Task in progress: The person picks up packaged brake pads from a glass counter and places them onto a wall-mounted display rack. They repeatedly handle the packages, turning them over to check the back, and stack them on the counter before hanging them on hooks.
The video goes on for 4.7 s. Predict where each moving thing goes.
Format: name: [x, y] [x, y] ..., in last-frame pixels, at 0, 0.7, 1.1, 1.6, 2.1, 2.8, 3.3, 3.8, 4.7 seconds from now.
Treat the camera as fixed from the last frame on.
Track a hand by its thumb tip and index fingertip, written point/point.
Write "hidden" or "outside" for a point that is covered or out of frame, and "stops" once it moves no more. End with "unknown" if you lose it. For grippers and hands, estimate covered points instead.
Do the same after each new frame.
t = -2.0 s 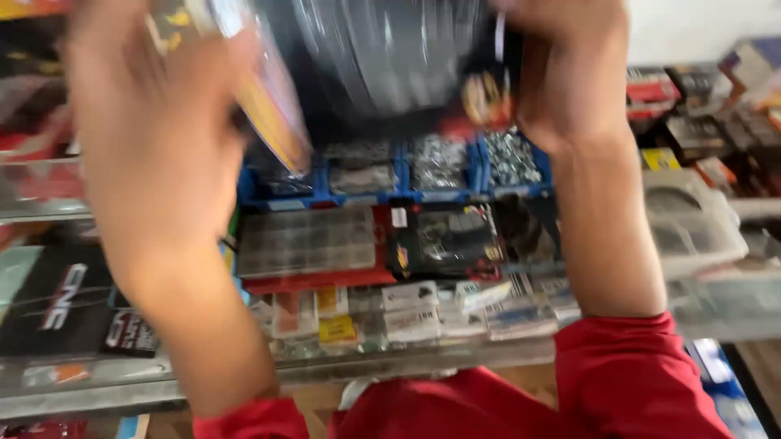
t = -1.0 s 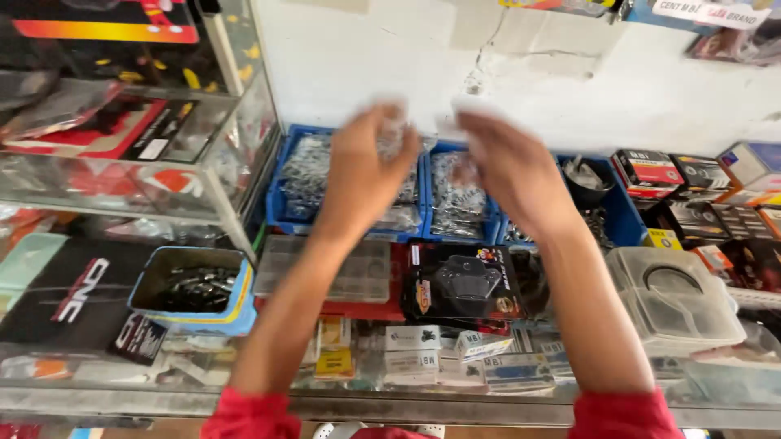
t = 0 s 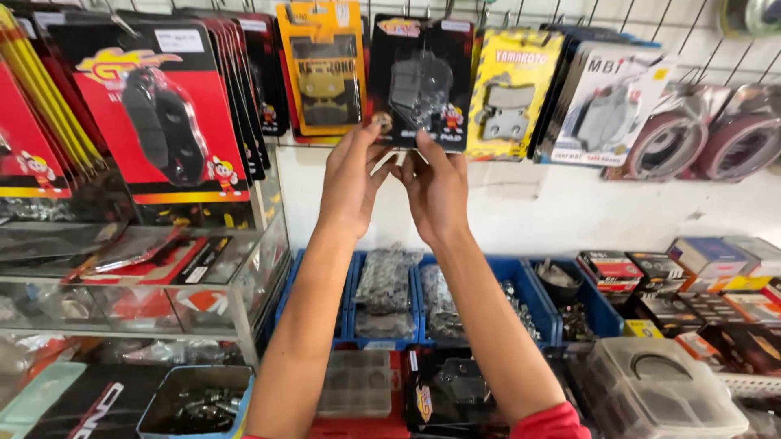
black brake pad package: [421, 85] [447, 97] [442, 225] [454, 380] [452, 386] [452, 386] [452, 386] [452, 386] hidden
black brake pad package: hidden hidden hidden hidden hidden [411, 123] [429, 149] [429, 210] [455, 394]
left hand: [378, 127]/[382, 120] [375, 140]/[377, 118] [354, 204]/[357, 179] [431, 420]/[408, 386] [404, 267]/[386, 245] [369, 172]/[365, 159] [371, 151]/[373, 133] unknown
right hand: [423, 132]/[432, 141] [448, 175]/[462, 144] [492, 215]/[480, 190] [497, 390]/[496, 356] [438, 230]/[429, 212] [427, 139]/[428, 132] [451, 171]/[447, 145] [500, 187]/[495, 190] [467, 321]/[464, 303]

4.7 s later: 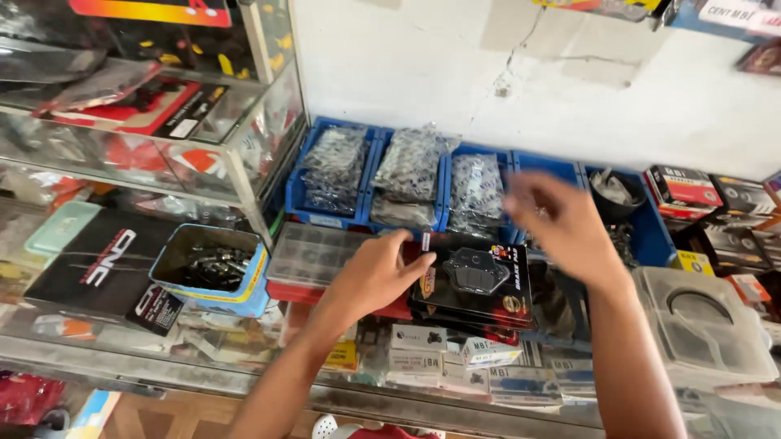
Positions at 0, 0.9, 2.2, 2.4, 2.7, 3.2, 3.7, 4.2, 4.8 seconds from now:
black brake pad package: [475, 277] [442, 276] [442, 276] [442, 276] [442, 276] [442, 276] [442, 276] hidden hidden
black brake pad package: hidden outside outside outside outside hidden [475, 156] [483, 247] [469, 248]
left hand: [427, 253]/[403, 237] [408, 187]/[393, 195] [377, 206]/[377, 207] [381, 205]/[381, 208] [380, 167]/[379, 159] outside [407, 173]/[415, 149] [447, 260]/[427, 276] [429, 226]/[417, 222]
right hand: [504, 201]/[504, 181] outside outside outside outside outside [532, 208]/[522, 144] [521, 260]/[523, 220] outside

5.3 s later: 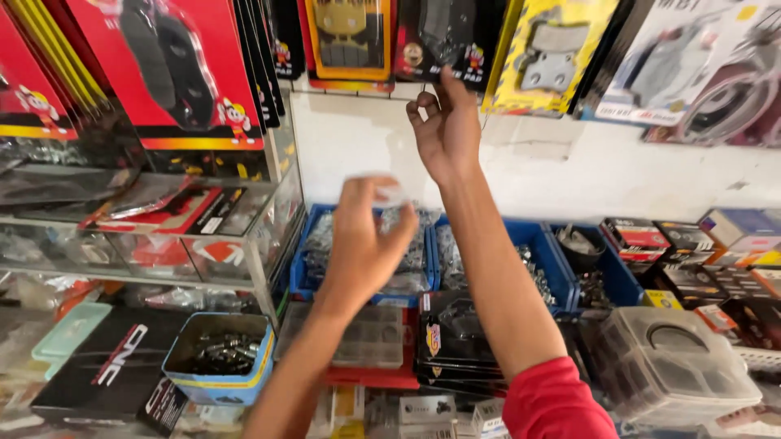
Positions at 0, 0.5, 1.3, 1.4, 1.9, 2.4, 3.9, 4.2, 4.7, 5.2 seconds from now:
black brake pad package: [442, 30] [470, 22] [457, 279] [467, 308] [477, 329] [479, 314] stops
black brake pad package: hidden hidden hidden hidden hidden [443, 38] [513, 51] [459, 234] [470, 425] [514, 424]
dark wiping cloth: [558, 359] [558, 359] [558, 359] [558, 359] [558, 359] [558, 359] [558, 359] [558, 359] [589, 359] [576, 381]
left hand: [410, 210]/[399, 188] [388, 76]/[407, 76] [426, 290]/[412, 298] [440, 310]/[429, 324] [439, 314]/[419, 311] [425, 190]/[418, 163] [465, 87]/[461, 59] [433, 285]/[427, 241] outside/[440, 413] [498, 426]/[462, 402]
right hand: [450, 74]/[445, 81] [452, 107]/[473, 98] [508, 279]/[517, 277] [516, 308]/[513, 298] [508, 293]/[506, 275] [457, 93]/[446, 84] [534, 130]/[578, 62] [529, 306]/[544, 250] [585, 389]/[579, 355] [582, 411]/[587, 383]

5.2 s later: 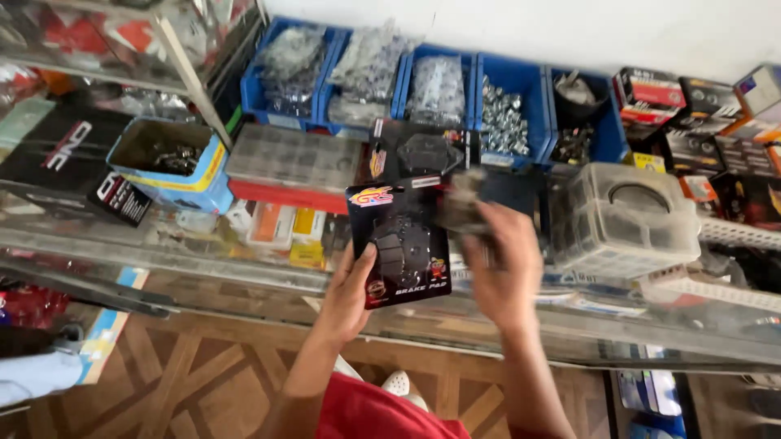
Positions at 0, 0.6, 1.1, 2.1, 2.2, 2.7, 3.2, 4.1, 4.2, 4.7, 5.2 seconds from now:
black brake pad package: [399, 244] [324, 235] [252, 237] [232, 224] [212, 211] [209, 201] [219, 233] [300, 249] [295, 245] [348, 249] [427, 252]
dark wiping cloth: [464, 207] [334, 193] [204, 177] [170, 183] [172, 208] [168, 232] [185, 219] [290, 238] [267, 258] [357, 245] [421, 214]
left hand: [379, 243]/[366, 227] [310, 243]/[320, 214] [230, 228]/[272, 215] [204, 225]/[248, 226] [175, 206]/[221, 202] [169, 211]/[199, 187] [198, 239]/[222, 209] [272, 248]/[281, 216] [289, 252]/[305, 228] [312, 251]/[349, 231] [387, 270]/[416, 246]
right hand: [468, 238]/[477, 211] [356, 230]/[338, 197] [239, 212]/[215, 176] [200, 233]/[186, 195] [198, 261]/[177, 226] [200, 270]/[174, 244] [233, 238]/[206, 215] [342, 219]/[349, 192] [296, 244]/[293, 212] [364, 275]/[363, 220] [412, 277]/[395, 229]

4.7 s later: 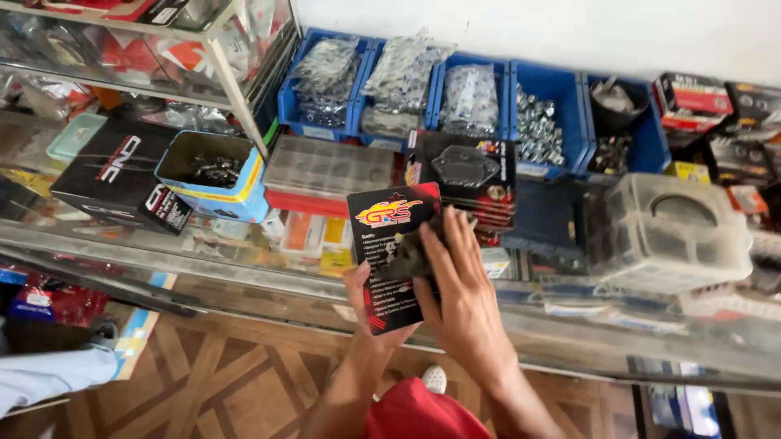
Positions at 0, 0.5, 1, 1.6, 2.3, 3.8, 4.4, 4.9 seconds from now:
black brake pad package: [397, 256] [468, 262] [451, 271] [247, 205] [298, 181] outside outside outside
dark wiping cloth: [417, 254] [480, 225] [458, 246] [210, 243] [231, 149] [384, 243] stops
left hand: [360, 256]/[396, 238] [428, 277]/[457, 254] [420, 264]/[454, 240] [213, 234]/[229, 212] [279, 186]/[316, 171] outside outside outside
right hand: [416, 282]/[419, 229] [464, 286]/[450, 238] [466, 272]/[438, 223] [275, 264]/[211, 241] [284, 187]/[250, 128] outside outside outside

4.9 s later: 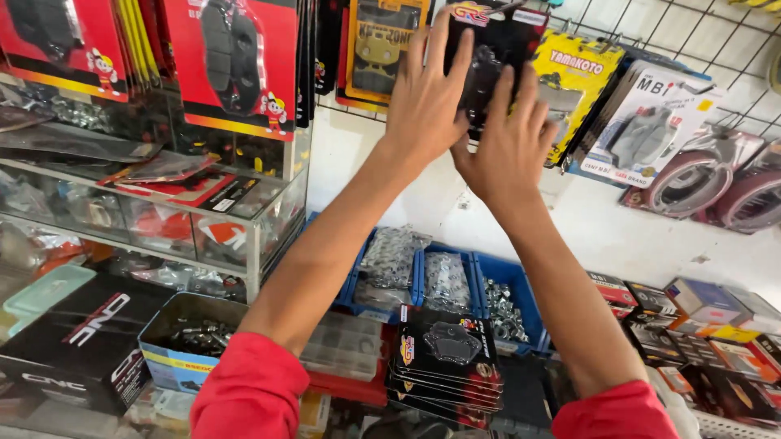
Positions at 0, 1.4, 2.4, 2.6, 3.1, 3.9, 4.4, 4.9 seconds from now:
black brake pad package: [448, 344] [456, 354] [366, 356] [363, 368] [376, 394] outside outside [422, 411]
dark wiping cloth: [416, 438] [416, 438] [400, 435] [414, 433] [400, 350] [506, 387] [470, 372] outside
left hand: [454, 106]/[467, 34] [414, 340]/[418, 309] [340, 347]/[356, 337] [330, 356]/[346, 340] [351, 385]/[357, 364] outside outside [403, 406]/[414, 385]
right hand: [464, 123]/[513, 71] [458, 392]/[450, 319] [379, 438]/[422, 436] outside/[420, 422] [393, 369]/[397, 354] [495, 400]/[499, 388] [468, 399]/[470, 387] outside

